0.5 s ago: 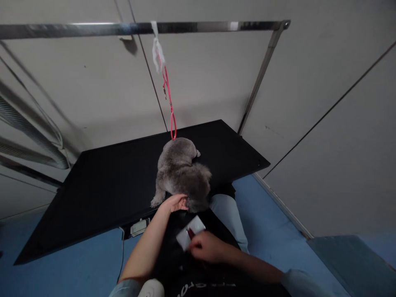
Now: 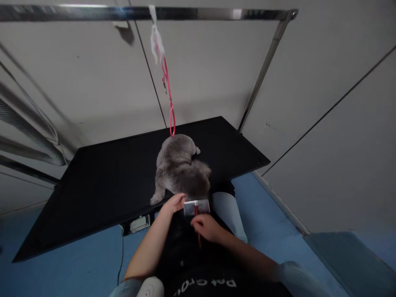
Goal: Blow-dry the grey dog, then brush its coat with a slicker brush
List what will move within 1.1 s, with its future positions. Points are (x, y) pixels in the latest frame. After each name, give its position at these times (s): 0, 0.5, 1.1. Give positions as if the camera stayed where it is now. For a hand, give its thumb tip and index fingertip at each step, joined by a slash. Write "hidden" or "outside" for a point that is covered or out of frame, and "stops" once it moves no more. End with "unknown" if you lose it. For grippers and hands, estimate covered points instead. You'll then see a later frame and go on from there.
slicker brush with red handle: (197, 212) (197, 245) (198, 216)
right hand: (197, 228)/(189, 229) (200, 249)/(192, 253) (200, 230)/(193, 230)

